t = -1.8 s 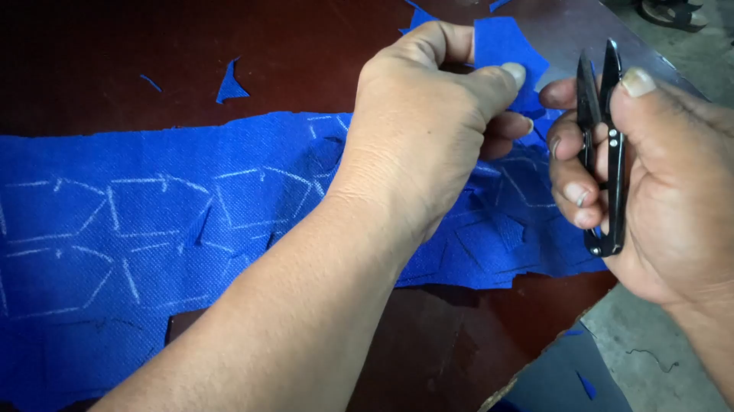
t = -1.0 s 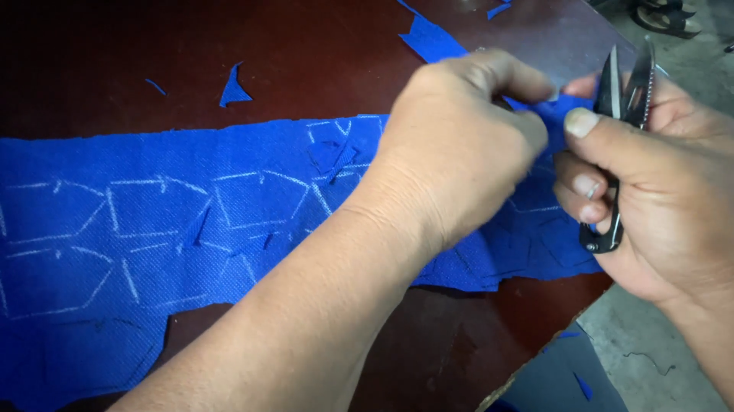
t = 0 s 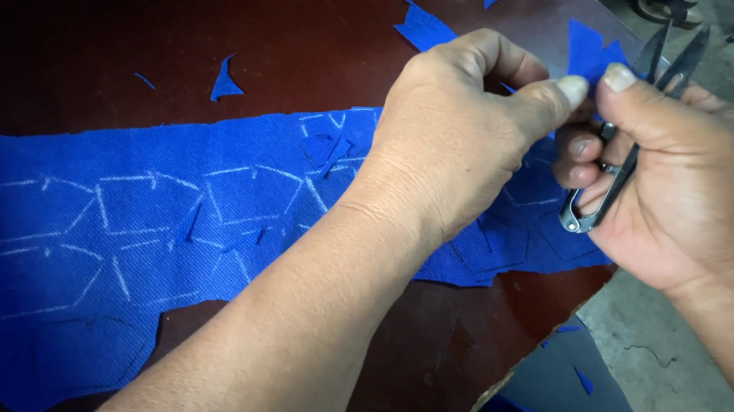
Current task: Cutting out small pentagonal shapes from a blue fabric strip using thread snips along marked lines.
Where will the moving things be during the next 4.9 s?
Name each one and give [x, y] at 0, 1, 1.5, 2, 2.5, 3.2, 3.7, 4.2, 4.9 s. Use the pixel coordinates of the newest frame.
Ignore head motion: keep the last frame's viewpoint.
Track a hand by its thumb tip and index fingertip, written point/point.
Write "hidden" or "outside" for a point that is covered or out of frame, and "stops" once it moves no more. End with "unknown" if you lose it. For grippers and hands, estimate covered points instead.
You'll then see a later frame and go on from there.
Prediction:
black thread snips: [631, 135] [607, 127] [615, 134] [580, 141] [587, 147] [590, 148] [588, 149] [598, 137] [575, 149]
small blue fabric pentagon: [594, 57] [533, 70] [542, 46] [532, 48] [544, 65] [550, 70] [551, 75] [516, 42] [474, 30]
left hand: [578, 89]/[545, 105] [528, 75]/[526, 116] [523, 49]/[504, 67] [513, 59]/[501, 65] [530, 81]/[513, 73] [536, 85]/[514, 85] [538, 90]/[520, 87] [502, 75]/[501, 58] [445, 46]/[451, 55]
right hand: [599, 77]/[595, 90] [553, 117]/[540, 108] [604, 71]/[574, 67] [601, 78]/[553, 104] [587, 72]/[566, 118] [587, 72]/[580, 119] [585, 73]/[574, 111] [617, 59]/[558, 83] [587, 76]/[542, 92]

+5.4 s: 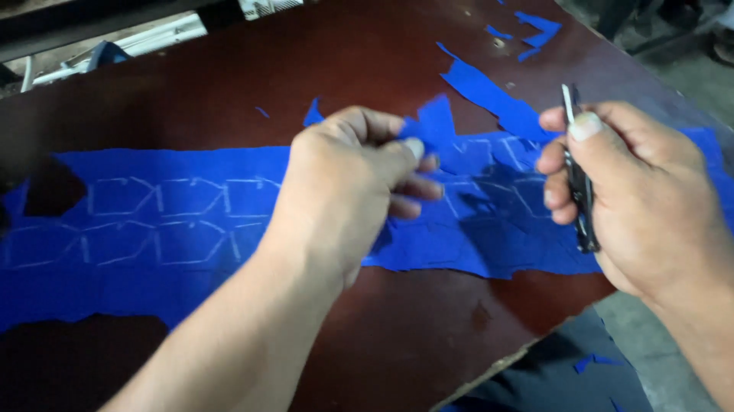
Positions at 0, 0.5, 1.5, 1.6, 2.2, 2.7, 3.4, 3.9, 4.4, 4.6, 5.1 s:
black thread snips: [578, 174] [442, 119] [362, 156] [386, 161] [530, 249] [614, 262] [683, 301] [714, 248] [714, 246] [712, 262] outside
small blue fabric pentagon: [430, 128] [105, 280] outside outside hidden hidden hidden hidden hidden hidden hidden
long chalk-marked blue fabric strip: [273, 212] [273, 212] [273, 212] [273, 212] [344, 207] [357, 208] [364, 211] [354, 209] stops
short blue fabric strip: [495, 101] [495, 101] [495, 101] [495, 101] [495, 101] [495, 101] [495, 101] [495, 101] [495, 101] [532, 104] [567, 113]
left hand: [419, 144]/[413, 139] [110, 298]/[111, 272] outside/[40, 357] [112, 376]/[103, 350] [368, 278]/[322, 212] [383, 251]/[321, 208] [377, 248]/[333, 204] [373, 247]/[331, 203] [456, 151]/[443, 139] [502, 115]/[495, 76] [515, 110]/[515, 99]
right hand: [580, 120]/[547, 127] [448, 132]/[432, 118] [366, 168]/[356, 143] [388, 179]/[376, 146] [513, 229]/[480, 194] [591, 237]/[563, 196] [648, 270]/[624, 231] [689, 234]/[675, 204] [689, 235]/[672, 203] [684, 243]/[669, 202] [704, 232]/[675, 201]

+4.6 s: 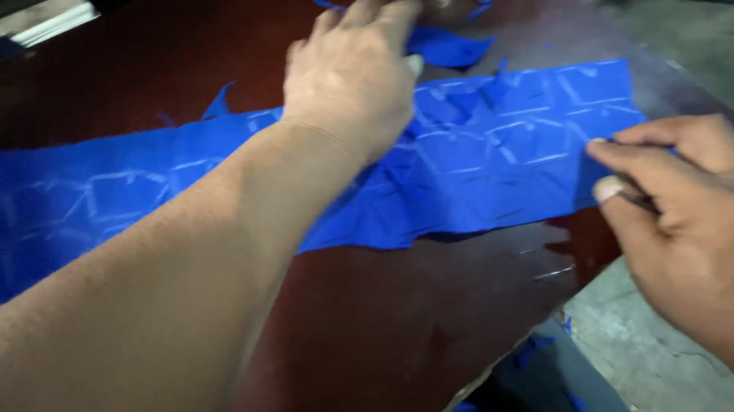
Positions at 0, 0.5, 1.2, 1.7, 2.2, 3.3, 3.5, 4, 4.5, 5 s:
black thread snips: [640, 199] [666, 176] [630, 178] [616, 159] [641, 111] [601, 142] [605, 141] [599, 143] [577, 152] [594, 148]
short blue fabric strip: [434, 44] [458, 43] [458, 119] [474, 91] [562, 62] [515, 147] [527, 146] [471, 138] [452, 156] [499, 136]
left hand: [413, 62]/[402, 18] [415, 52]/[411, 39] [415, 108]/[421, 111] [454, 91]/[462, 105] [513, 107]/[506, 97] [528, 75]/[465, 125] [548, 98]/[493, 120] [481, 84]/[469, 101] [476, 95]/[476, 102] [483, 85]/[464, 111]
right hand: [612, 183]/[595, 139] [629, 167]/[601, 137] [595, 167]/[576, 140] [558, 117]/[548, 81] [604, 42]/[616, 47] [534, 107]/[550, 125] [534, 104]/[559, 122] [587, 81]/[543, 114] [576, 102]/[522, 123] [582, 100]/[545, 106]

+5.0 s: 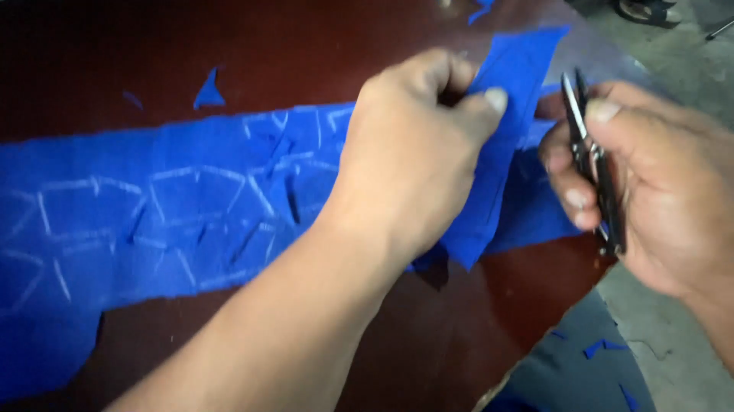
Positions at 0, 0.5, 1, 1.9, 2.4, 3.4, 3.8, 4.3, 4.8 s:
short blue fabric strip: [500, 147] [506, 121] [518, 136] [522, 130] [518, 132] [518, 137] stops
left hand: [493, 94]/[474, 121] [501, 68]/[493, 91] [521, 88]/[520, 107] [528, 66]/[507, 100] [537, 81]/[519, 100] [529, 72]/[502, 110] [533, 78]/[503, 112] [535, 79]/[509, 113] [536, 75]/[510, 111]
right hand: [586, 115]/[545, 118] [586, 106]/[540, 125] [598, 110]/[556, 132] [596, 91]/[564, 130] [595, 92]/[557, 126] [592, 83]/[549, 127] [579, 93]/[577, 149] [577, 89]/[579, 146] [582, 92]/[586, 144]

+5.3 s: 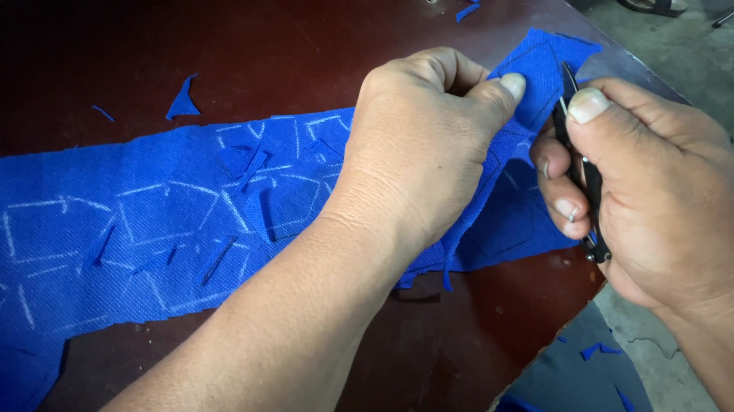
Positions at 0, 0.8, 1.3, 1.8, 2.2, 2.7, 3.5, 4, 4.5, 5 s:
black thread snips: [583, 166] [580, 166] [580, 167] [586, 166] [586, 166] [586, 167] [585, 165] [599, 151] [603, 155] [627, 144]
short blue fabric strip: [499, 149] [500, 153] [499, 153] [502, 160] [502, 163] [501, 164] [504, 168] [497, 168] [510, 189] [565, 20]
left hand: [516, 79]/[491, 120] [520, 84]/[493, 123] [520, 85]/[497, 122] [528, 92]/[503, 123] [531, 99]/[505, 129] [532, 98]/[504, 128] [534, 106]/[502, 135] [529, 97]/[499, 129] [559, 117]/[523, 145] [585, 42]/[519, 134]
right hand: [574, 95]/[574, 159] [570, 98]/[573, 151] [569, 96]/[573, 153] [572, 98]/[568, 151] [575, 96]/[570, 149] [573, 95]/[576, 150] [575, 97]/[577, 150] [600, 87]/[583, 125] [572, 108]/[558, 104] [629, 65]/[600, 73]

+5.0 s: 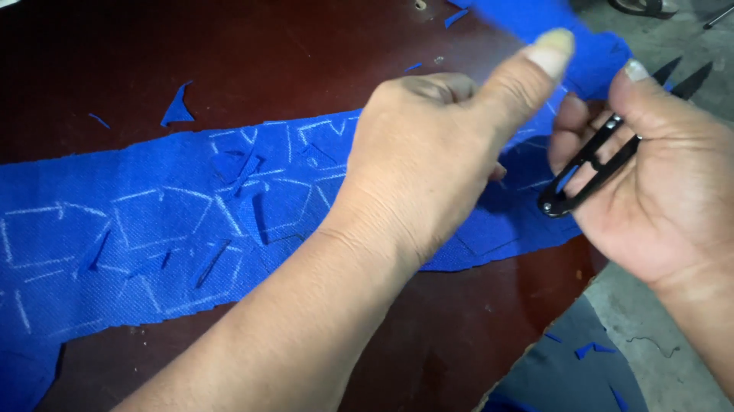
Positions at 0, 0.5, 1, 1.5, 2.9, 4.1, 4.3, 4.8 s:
black thread snips: [614, 143] [591, 154] [583, 155] [575, 154] [544, 160] stops
short blue fabric strip: [550, 23] [525, 45] [480, 37] [454, 38] [422, 30] [424, 27] [425, 29] [434, 30]
left hand: [560, 45]/[504, 135] [547, 107]/[503, 101] [512, 79]/[480, 108] [479, 69]/[432, 89] [454, 52]/[404, 74] [456, 52]/[411, 74] [457, 55]/[411, 74] [473, 63]/[423, 82]
right hand: [614, 66]/[586, 74] [559, 89]/[554, 105] [542, 102]/[531, 131] [598, 79]/[533, 108] [543, 102]/[498, 108] [547, 89]/[494, 98] [547, 97]/[493, 97] [541, 88]/[507, 123]

